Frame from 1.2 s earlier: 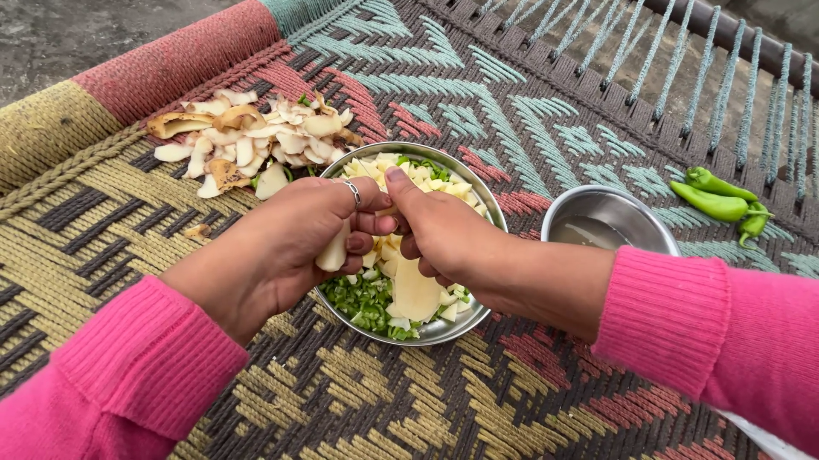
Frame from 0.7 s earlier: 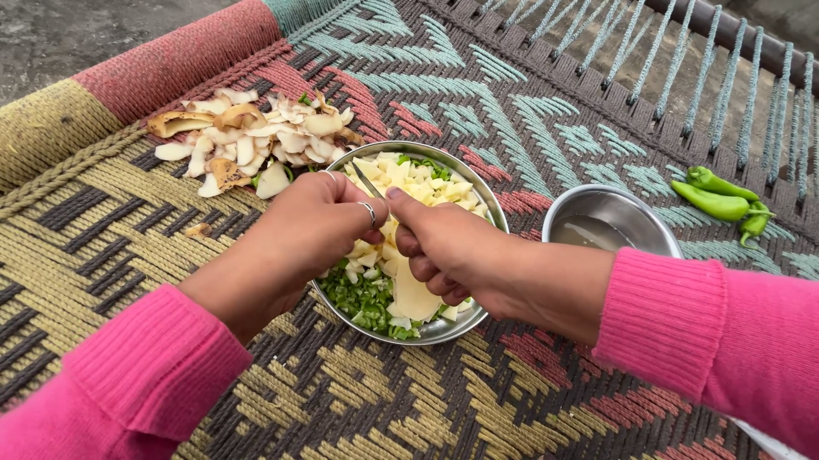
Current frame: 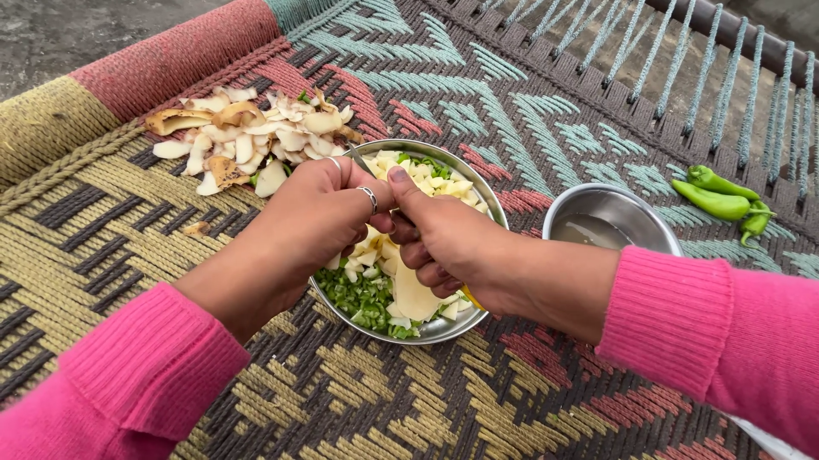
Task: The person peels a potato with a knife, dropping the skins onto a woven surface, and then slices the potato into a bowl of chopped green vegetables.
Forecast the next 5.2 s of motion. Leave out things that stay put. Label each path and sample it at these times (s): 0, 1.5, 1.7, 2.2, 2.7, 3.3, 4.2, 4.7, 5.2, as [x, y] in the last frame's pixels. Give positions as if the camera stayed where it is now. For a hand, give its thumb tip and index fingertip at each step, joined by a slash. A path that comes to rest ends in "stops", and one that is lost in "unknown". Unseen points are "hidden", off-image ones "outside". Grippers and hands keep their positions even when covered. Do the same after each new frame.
yellow-handled knife: [399, 215] [424, 247] [423, 238] [429, 228] [430, 224] [428, 230] [428, 231] [422, 227] [415, 227]
peeled potato piece: hidden [368, 215] [373, 191] [382, 192] [386, 203] [391, 194] [387, 194] [379, 191] [391, 191]
left hand: [381, 200]/[380, 203] [375, 195]/[374, 191] [381, 205]/[384, 181] [398, 201]/[398, 192] [392, 227]/[381, 196] [403, 208]/[390, 188] [392, 214]/[393, 185] [385, 200]/[393, 189] [384, 185]/[389, 186]
right hand: [397, 168]/[405, 236] [383, 204]/[411, 242] [395, 182]/[411, 238] [420, 171]/[422, 230] [410, 180]/[433, 231] [419, 170]/[415, 229] [406, 191]/[423, 237] [405, 176]/[416, 231] [407, 169]/[401, 230]

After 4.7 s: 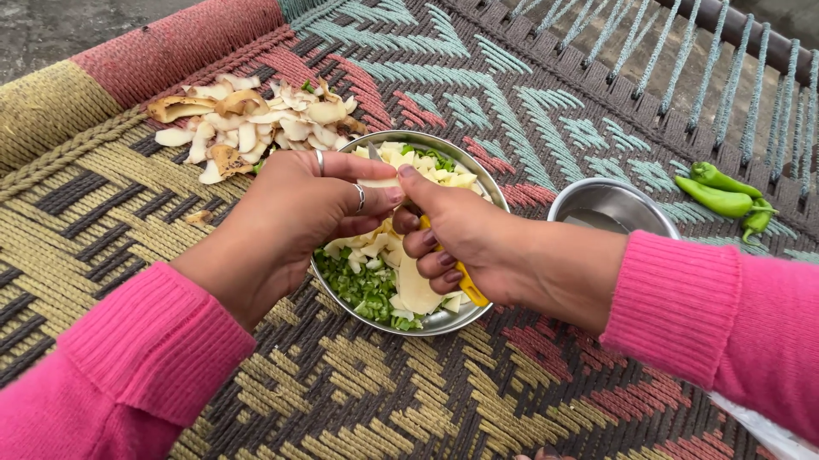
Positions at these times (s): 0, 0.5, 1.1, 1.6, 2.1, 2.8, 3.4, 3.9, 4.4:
yellow-handled knife: [424, 221] [416, 221] [408, 218] [424, 221] [420, 219] [418, 205] [416, 193] [417, 220] hidden
peeled potato piece: [380, 184] [393, 184] [380, 200] [385, 216] [393, 183] hidden hidden [385, 177] [389, 192]
left hand: [386, 193]/[395, 182] [386, 177]/[391, 179] [391, 179]/[396, 184] [395, 193]/[396, 197] [394, 188]/[393, 182] [385, 205]/[389, 198] [383, 206]/[364, 185] [379, 179]/[379, 166] [387, 194]/[386, 183]
right hand: [407, 168]/[418, 225] [409, 162]/[402, 223] [398, 164]/[419, 230] [396, 183]/[427, 229] [410, 150]/[415, 219] [387, 180]/[419, 247] [396, 195]/[414, 233] [397, 162]/[409, 223] [405, 171]/[421, 224]

